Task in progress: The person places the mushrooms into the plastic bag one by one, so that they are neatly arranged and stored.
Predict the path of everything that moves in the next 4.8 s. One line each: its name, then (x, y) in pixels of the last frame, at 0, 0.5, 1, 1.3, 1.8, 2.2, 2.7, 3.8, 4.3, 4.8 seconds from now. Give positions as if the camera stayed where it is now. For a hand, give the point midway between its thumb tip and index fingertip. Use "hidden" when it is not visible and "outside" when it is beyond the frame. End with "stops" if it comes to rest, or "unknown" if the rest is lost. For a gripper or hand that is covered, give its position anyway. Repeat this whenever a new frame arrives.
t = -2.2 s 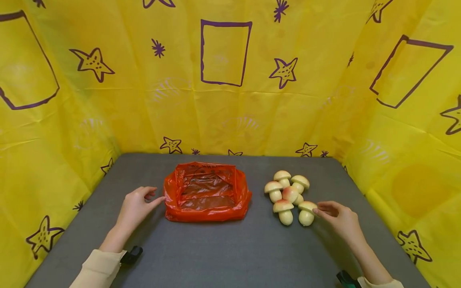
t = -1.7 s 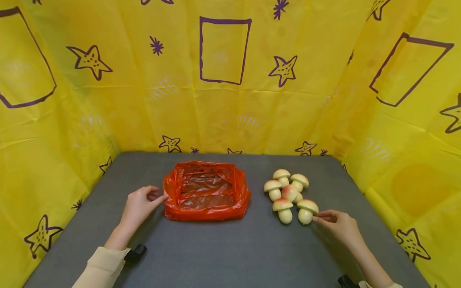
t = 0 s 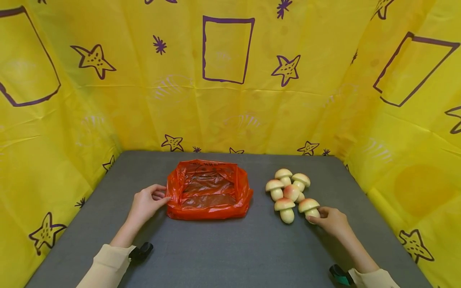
cream toy mushroom with a reddish cap: (310, 210) (312, 203) (303, 197) (295, 192) (281, 187) (268, 183) (251, 177) (219, 165) (208, 164) (197, 165)
right hand: (312, 217) (313, 210) (304, 205) (294, 200) (280, 194) (268, 191) (251, 183) (216, 172) (205, 172) (197, 173)

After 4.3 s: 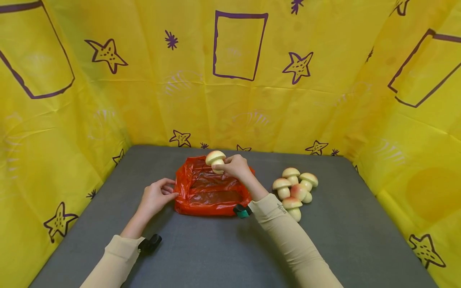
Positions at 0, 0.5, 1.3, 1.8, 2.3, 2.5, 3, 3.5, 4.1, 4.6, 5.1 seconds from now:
cream toy mushroom with a reddish cap: (216, 161) (206, 161) (201, 169) (201, 170) (202, 172) stops
right hand: (213, 169) (205, 170) (201, 171) (200, 173) (200, 176) (199, 176) (200, 178) (201, 179) (203, 177) (209, 169) (220, 162)

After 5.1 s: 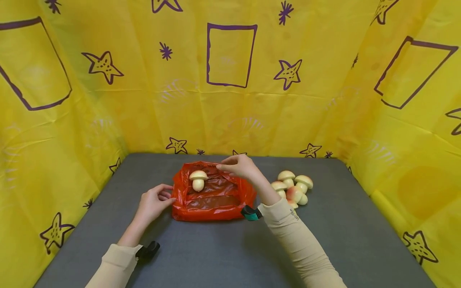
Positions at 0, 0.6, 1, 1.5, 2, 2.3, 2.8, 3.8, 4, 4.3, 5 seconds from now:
right hand: (216, 166) (239, 163) (253, 166) (268, 167) (285, 171) (296, 174) (308, 179) (302, 196) (300, 198) (299, 198) (296, 200)

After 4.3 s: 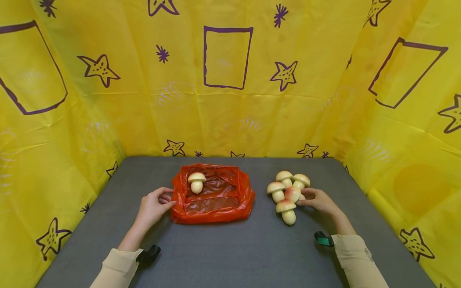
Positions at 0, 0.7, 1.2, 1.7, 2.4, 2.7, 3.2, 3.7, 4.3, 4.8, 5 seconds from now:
cream toy mushroom with a reddish cap: (294, 196) (294, 196) (294, 196) (296, 196) (299, 195) (300, 195) (301, 193) (300, 190) (296, 186) (288, 184) (284, 183)
right hand: (298, 198) (295, 200) (295, 200) (297, 199) (299, 199) (301, 198) (301, 197) (300, 195) (296, 191) (288, 189) (285, 189)

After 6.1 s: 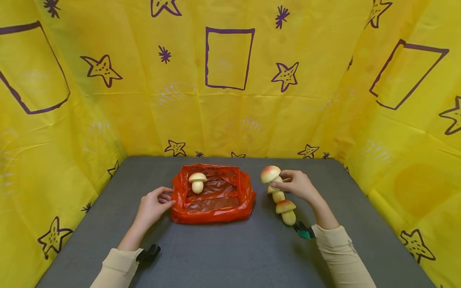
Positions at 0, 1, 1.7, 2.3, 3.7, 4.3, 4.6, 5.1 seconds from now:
cream toy mushroom with a reddish cap: (272, 177) (250, 166) (236, 161) (223, 162) (214, 169) (216, 174) (217, 176) (215, 179)
right hand: (271, 182) (248, 171) (234, 165) (222, 165) (212, 173) (215, 176) (216, 178) (214, 181)

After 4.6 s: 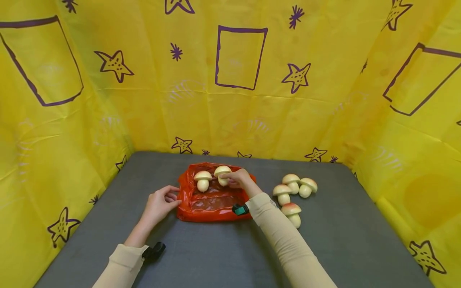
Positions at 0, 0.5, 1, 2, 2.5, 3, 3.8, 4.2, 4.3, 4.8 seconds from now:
right hand: (222, 177) (220, 180) (219, 182) (222, 184) (225, 180) (231, 172) (254, 166) (269, 167) (273, 168) (288, 171)

